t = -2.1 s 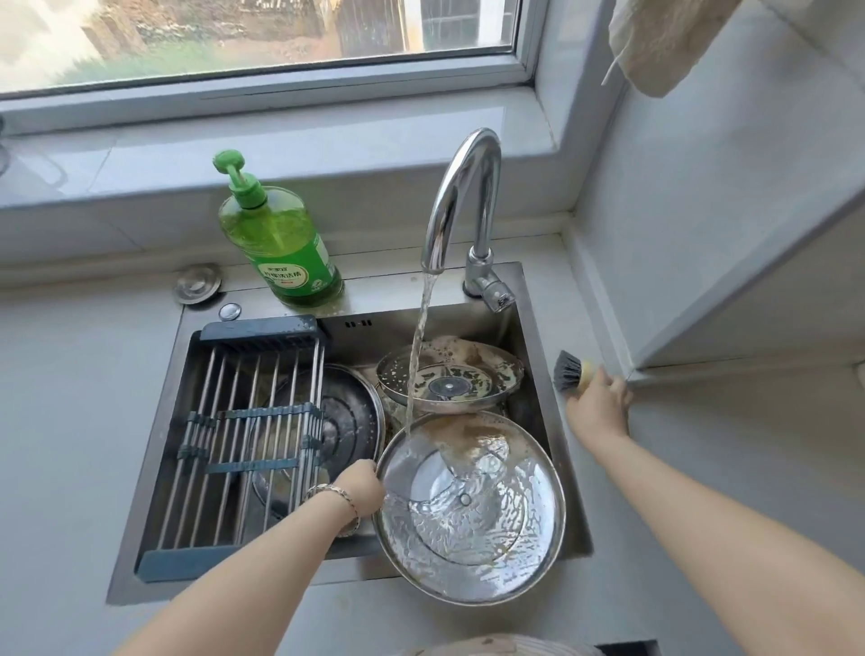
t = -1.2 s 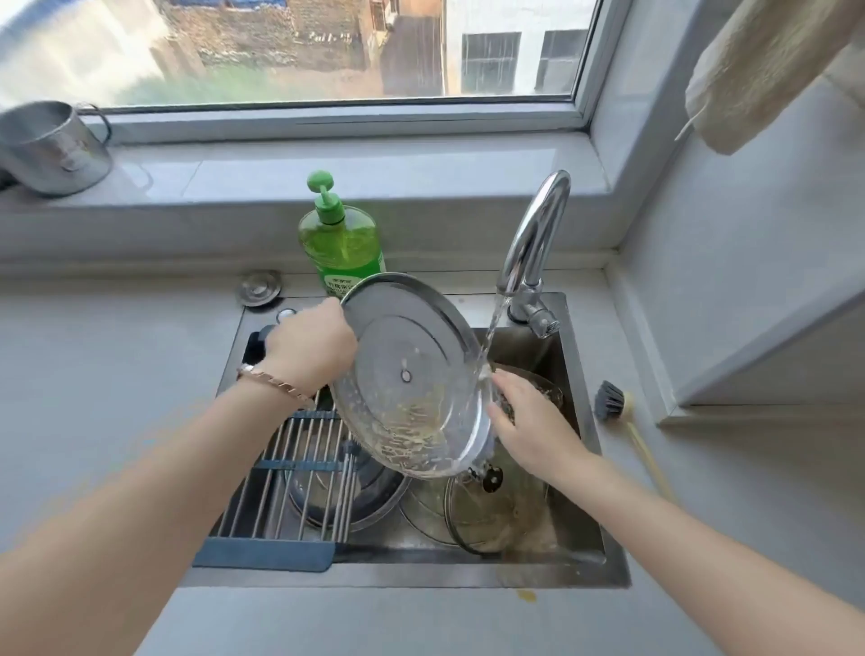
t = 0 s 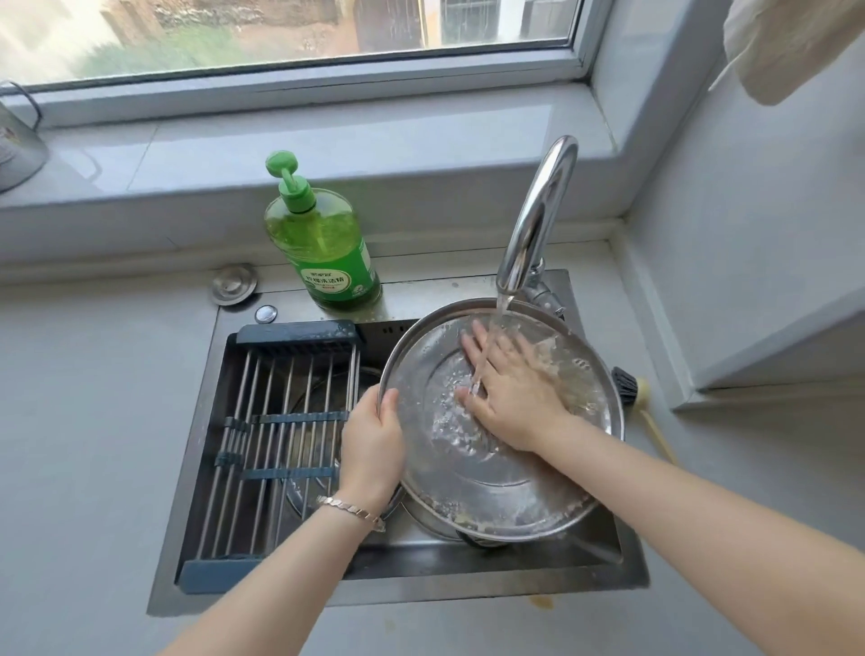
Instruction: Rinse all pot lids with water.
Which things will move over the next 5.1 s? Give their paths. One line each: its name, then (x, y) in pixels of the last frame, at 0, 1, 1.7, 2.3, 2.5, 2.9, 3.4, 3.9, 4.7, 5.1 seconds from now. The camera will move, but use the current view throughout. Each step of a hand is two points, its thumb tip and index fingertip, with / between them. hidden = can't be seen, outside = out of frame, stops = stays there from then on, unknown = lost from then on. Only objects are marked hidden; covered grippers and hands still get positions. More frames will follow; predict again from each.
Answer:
steel lid with white knob: (500, 419) (361, 443) (513, 420) (496, 402) (427, 384) (438, 417) (478, 431) (473, 418) (504, 437) (458, 420)
left hand: (389, 386)/(398, 416) (335, 336)/(345, 318) (397, 383)/(419, 384) (379, 379)/(395, 362) (322, 368)/(342, 370) (350, 333)/(358, 361) (508, 362)/(493, 331) (506, 334)/(482, 314) (474, 358)/(467, 390) (353, 363)/(341, 357)
right hand: (451, 386)/(464, 327) (490, 443)/(475, 434) (399, 421)/(401, 354) (404, 460)/(387, 401) (463, 532)/(430, 480) (480, 452)/(507, 463) (547, 353)/(525, 389) (530, 344)/(526, 393) (592, 371)/(570, 401) (546, 369)/(522, 391)

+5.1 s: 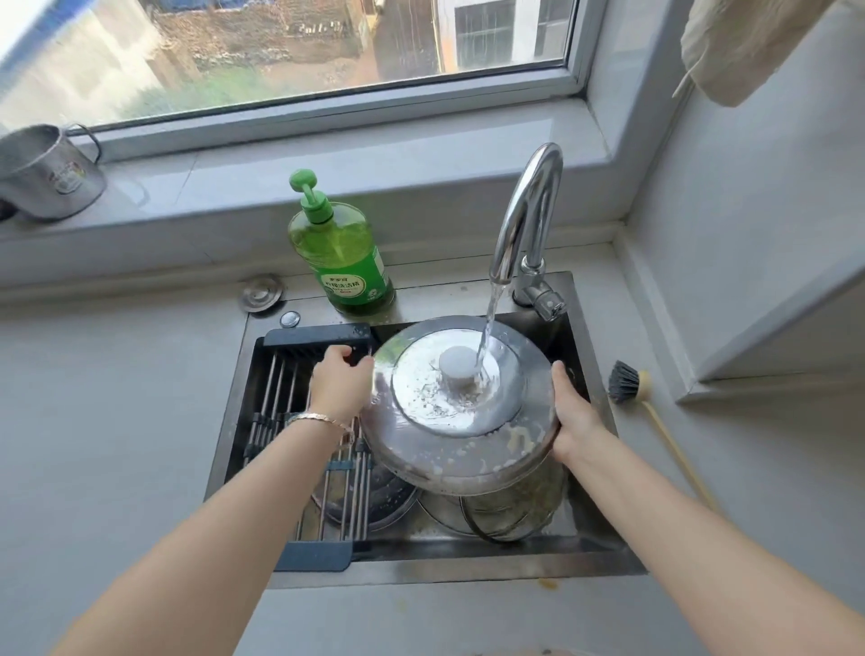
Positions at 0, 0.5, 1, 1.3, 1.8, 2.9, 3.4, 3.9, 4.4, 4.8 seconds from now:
steel lid with white knob: (459, 402) (423, 372) (474, 381) (484, 392) (363, 412) (305, 426) (304, 425) (315, 424) stops
domed steel lid with glass center and dark knob: (524, 379) (524, 379) (524, 379) (524, 379) (524, 379) (524, 379) (454, 380) (451, 392) (440, 386) (421, 390)
left hand: (366, 355)/(355, 352) (354, 305)/(355, 302) (398, 378)/(416, 387) (410, 397)/(417, 410) (332, 352)/(330, 352) (244, 417)/(241, 402) (359, 394)/(360, 381) (439, 393)/(425, 334) (439, 372)/(434, 374) (403, 357)/(398, 368)
right hand: (545, 359)/(524, 381) (512, 384)/(481, 400) (549, 312)/(545, 354) (562, 325)/(559, 342) (459, 446)/(449, 455) (297, 430)/(306, 394) (498, 444)/(500, 414) (513, 380)/(508, 373) (509, 337)/(503, 310) (468, 342)/(463, 362)

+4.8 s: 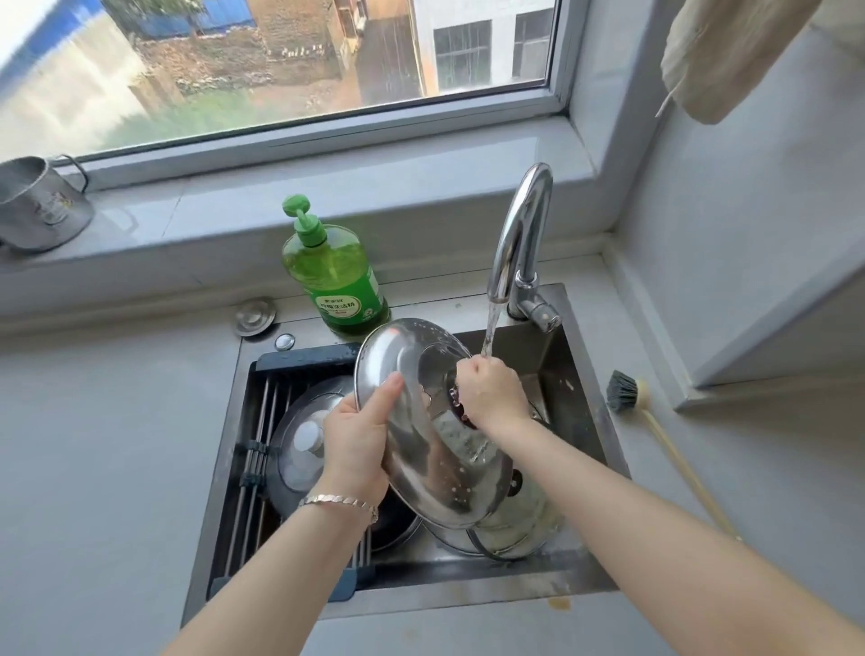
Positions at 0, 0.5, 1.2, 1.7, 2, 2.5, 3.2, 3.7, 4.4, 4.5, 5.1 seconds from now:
domed steel lid with glass center and dark knob: (432, 422) (431, 419) (420, 384) (497, 438) (489, 459) (457, 424) (478, 445) (497, 397) (436, 413) (432, 399) (392, 434)
left hand: (404, 379)/(399, 390) (405, 378)/(400, 390) (379, 357)/(373, 373) (433, 419)/(444, 423) (401, 445)/(415, 459) (371, 378)/(388, 390) (399, 370)/(395, 366) (381, 392)/(432, 405) (366, 363)/(368, 357) (360, 363)/(356, 357) (320, 396)/(325, 399)
right hand: (467, 360)/(463, 380) (465, 349)/(473, 358) (445, 414)/(466, 368) (578, 395)/(569, 422) (575, 402)/(564, 427) (548, 399)/(538, 423) (563, 408)/(543, 425) (564, 316)/(545, 300) (526, 398)/(520, 410) (536, 376)/(526, 377) (397, 502)/(408, 439)

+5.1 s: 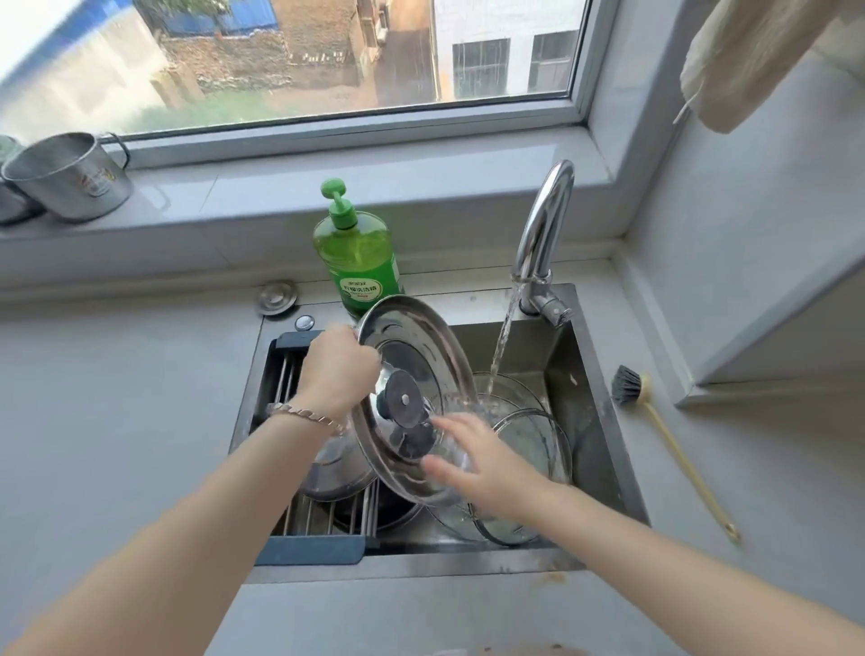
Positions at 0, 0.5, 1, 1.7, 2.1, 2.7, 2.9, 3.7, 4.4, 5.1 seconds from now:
domed steel lid with glass center and dark knob: (414, 400) (432, 390) (343, 362) (336, 424) (335, 416) stops
glass lid with black knob: (524, 467) (524, 467) (524, 467) (496, 459) (513, 464) (520, 427) (492, 432) (475, 386) (452, 428) (482, 429)
left hand: (351, 359)/(357, 361) (396, 339)/(389, 324) (326, 334)/(308, 346) (328, 407)/(310, 406) (337, 400)/(319, 372) (430, 395)/(447, 423) (407, 378)/(421, 403) (400, 339)/(409, 348) (373, 383)/(390, 397) (432, 374)/(425, 391)
right hand: (417, 459)/(427, 408) (454, 356)/(465, 350) (403, 372)/(414, 354) (460, 459)/(480, 479) (497, 445)/(501, 452) (595, 376)/(586, 389) (566, 406)/(556, 411) (546, 386)/(539, 388) (523, 413)/(518, 419) (543, 413)/(511, 438)

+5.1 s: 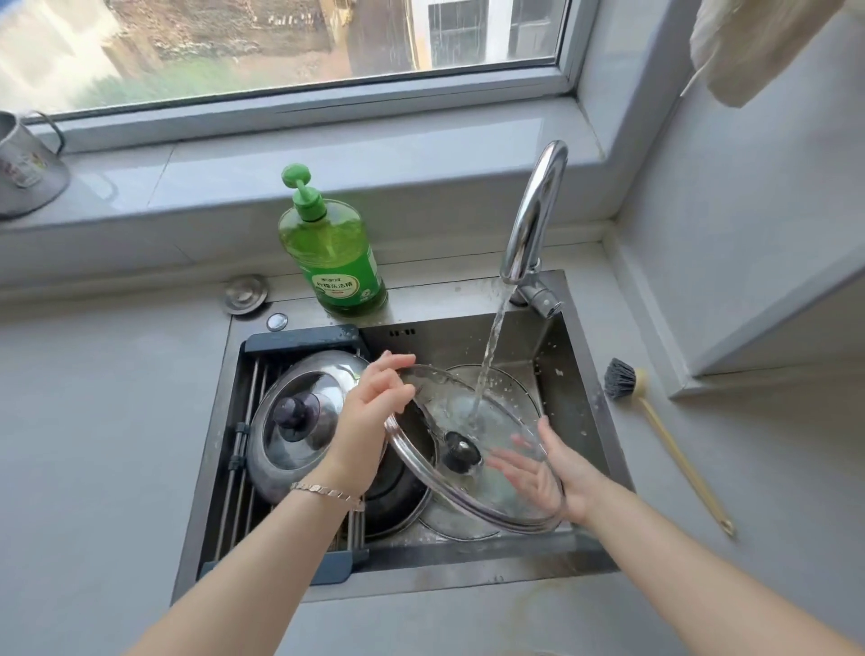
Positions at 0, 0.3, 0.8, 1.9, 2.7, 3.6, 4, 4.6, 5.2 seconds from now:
glass lid with black knob: (472, 448) (473, 410) (496, 424) (300, 387) (289, 408) stops
large glass lid with steel knob: (466, 460) (466, 460) (466, 460) (466, 460) (460, 459) (525, 433) (459, 447) (466, 409) (491, 411)
left hand: (415, 389)/(408, 410) (370, 365)/(390, 361) (405, 408)/(438, 435) (277, 355)/(270, 360) (352, 387)/(350, 363) (397, 390)/(398, 395) (365, 368)/(389, 389) (362, 365)/(386, 376) (381, 371)/(385, 389)
right hand: (536, 416)/(503, 443) (581, 375)/(541, 375) (563, 353)/(553, 362) (435, 472)/(421, 486) (458, 460)/(459, 436) (506, 425)/(521, 403) (459, 417)/(476, 407) (544, 370)/(545, 384) (610, 387)/(557, 406)

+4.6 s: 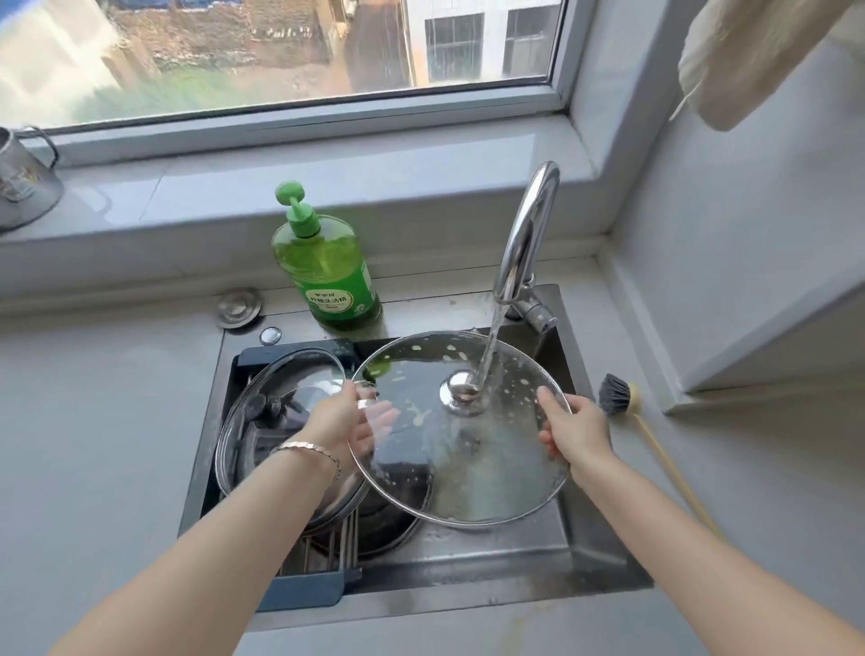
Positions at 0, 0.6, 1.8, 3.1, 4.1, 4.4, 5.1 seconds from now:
large glass lid with steel knob: (459, 427) (486, 429) (523, 438) (458, 436) (246, 493) (251, 465) (274, 485)
left hand: (355, 382)/(379, 393) (374, 388)/(379, 407) (410, 421)/(442, 435) (401, 401)/(415, 393) (236, 461)/(226, 477) (236, 459)/(226, 471) (397, 454)/(400, 451)
right hand: (538, 387)/(540, 401) (604, 404)/(551, 424) (605, 347)/(579, 359) (527, 452)/(516, 460) (413, 503)/(409, 505) (429, 512)/(425, 515) (501, 504)/(497, 507)

